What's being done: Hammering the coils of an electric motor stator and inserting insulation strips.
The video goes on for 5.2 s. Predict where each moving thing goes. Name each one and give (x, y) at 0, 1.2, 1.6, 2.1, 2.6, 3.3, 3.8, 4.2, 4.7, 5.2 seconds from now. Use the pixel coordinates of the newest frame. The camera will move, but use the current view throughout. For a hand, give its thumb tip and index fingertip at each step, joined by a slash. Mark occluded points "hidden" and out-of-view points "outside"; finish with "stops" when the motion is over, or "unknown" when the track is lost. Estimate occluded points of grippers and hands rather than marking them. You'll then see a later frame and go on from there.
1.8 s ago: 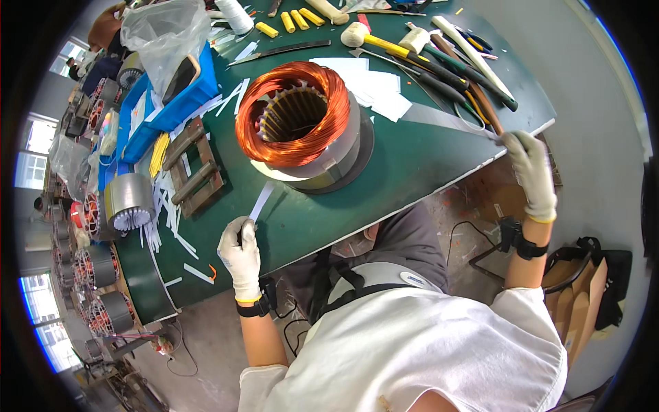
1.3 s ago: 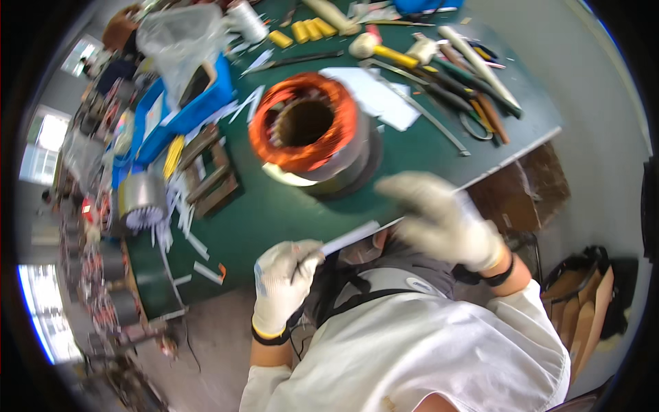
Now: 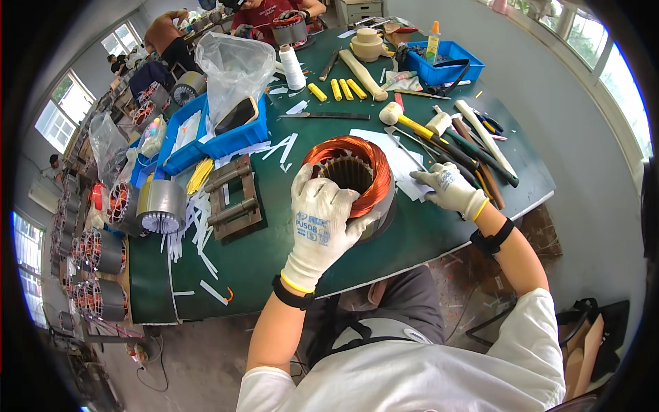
stator with copper coils: (352, 185) (332, 197) (330, 195) (356, 182) (344, 187) (339, 187) (332, 186) (336, 183) (337, 187) (342, 185)
white insulation paper sheet: (414, 182) (353, 257) (306, 231) (341, 241) (323, 232) (276, 191) (277, 182) (282, 174) (280, 183) (282, 177)
left hand: (377, 215)/(353, 195) (343, 271)/(344, 259) (294, 222)/(296, 215) (331, 225)/(335, 227) (308, 212)/(311, 212) (282, 160)/(281, 162) (284, 146)/(281, 152) (298, 145)/(289, 154) (292, 151)/(285, 163) (301, 144)/(294, 158)
right hand: (428, 195)/(414, 174) (368, 249)/(362, 229) (351, 198)/(353, 179) (382, 160)/(385, 173) (357, 181)/(365, 189) (350, 165)/(327, 134) (343, 161)/(325, 133) (346, 158)/(328, 134) (337, 143)/(324, 135) (345, 144)/(330, 135)

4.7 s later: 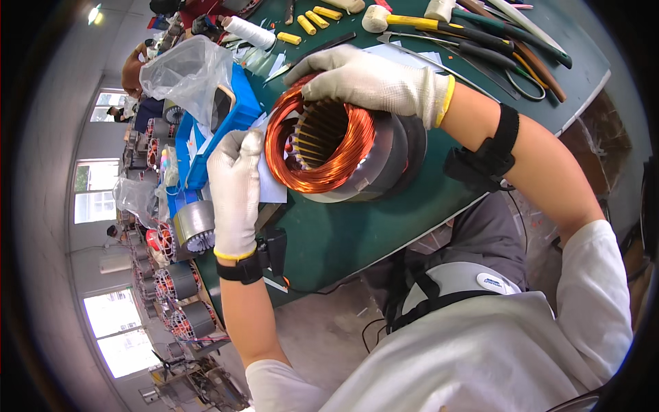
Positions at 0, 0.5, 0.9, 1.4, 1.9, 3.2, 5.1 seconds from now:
white insulation paper sheet: (268, 170) (265, 163) (270, 168) (270, 163) (271, 129) (272, 129) (276, 163)
left hand: (259, 130)/(265, 144) (264, 118)/(271, 134) (257, 132)/(268, 141) (264, 125)/(269, 132) (261, 137)/(264, 145) (273, 112)/(262, 119) (263, 144)/(269, 146)

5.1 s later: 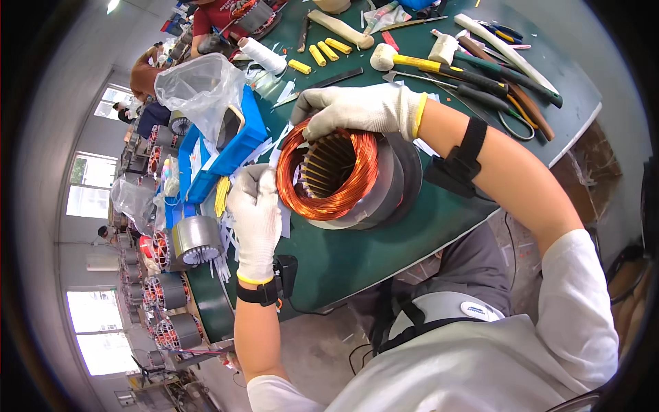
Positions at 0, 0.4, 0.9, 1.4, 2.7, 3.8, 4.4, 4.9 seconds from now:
white insulation paper sheet: (279, 191) (275, 203) (275, 195) (276, 198) (276, 194) (271, 185) (277, 153) (286, 140)
left hand: (269, 172)/(273, 173) (271, 163)/(269, 170) (269, 153)/(270, 160) (270, 156)/(275, 168) (273, 151)/(278, 164) (273, 154)/(275, 165) (274, 143)/(271, 151) (282, 138)/(275, 142)
right hand: (306, 139)/(297, 129) (305, 135)/(291, 131) (300, 131)/(291, 132) (306, 134)/(295, 133) (299, 126)/(289, 132) (312, 132)/(290, 133) (302, 112)/(301, 121) (319, 109)/(308, 110)

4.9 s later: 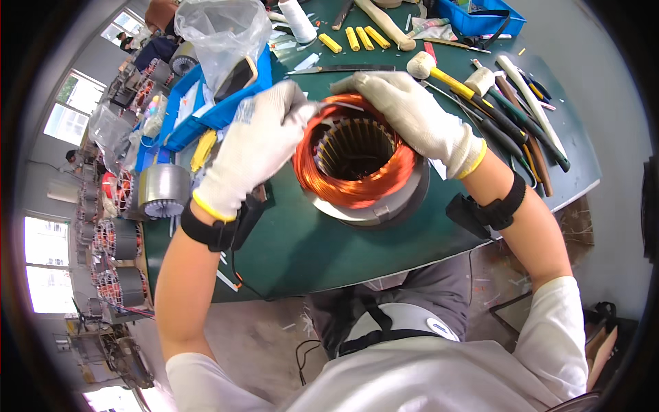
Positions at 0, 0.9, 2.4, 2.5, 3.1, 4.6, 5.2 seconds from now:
white insulation paper sheet: (312, 111) (291, 141) (297, 164) (296, 163) (312, 166) stops
white insulation paper sheet: hidden hidden hidden hidden (442, 150) (353, 261) (310, 215)
left hand: (310, 108)/(298, 109) (312, 124)/(294, 131) (333, 104)/(347, 99) (330, 102)/(346, 98) (268, 164)/(275, 142) (340, 237)/(343, 237) (291, 181)/(296, 186)
right hand: (364, 93)/(345, 89) (328, 104)/(322, 104) (371, 93)/(371, 86) (393, 79)/(391, 74) (455, 158)/(437, 138) (399, 197)/(366, 164) (334, 197)/(338, 173)

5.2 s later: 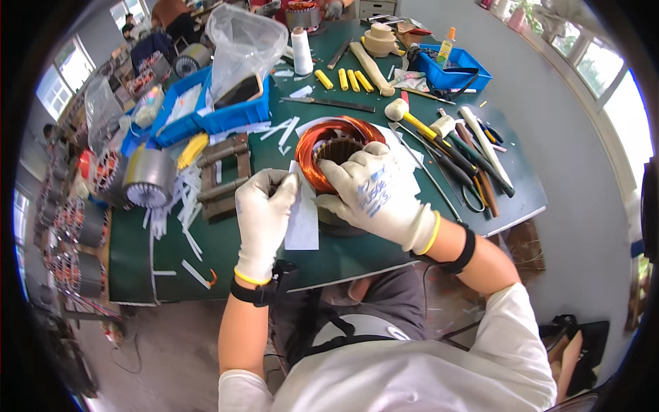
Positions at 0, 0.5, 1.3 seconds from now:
stator with copper coils: (340, 165) (332, 166) (321, 164)
white insulation paper sheet: (303, 209) (281, 174) (270, 159)
left hand: (292, 177)/(294, 184) (285, 131)/(284, 138) (279, 140)/(279, 134)
right hand: (329, 193)/(336, 174) (344, 129)/(330, 114) (338, 125)/(329, 117)

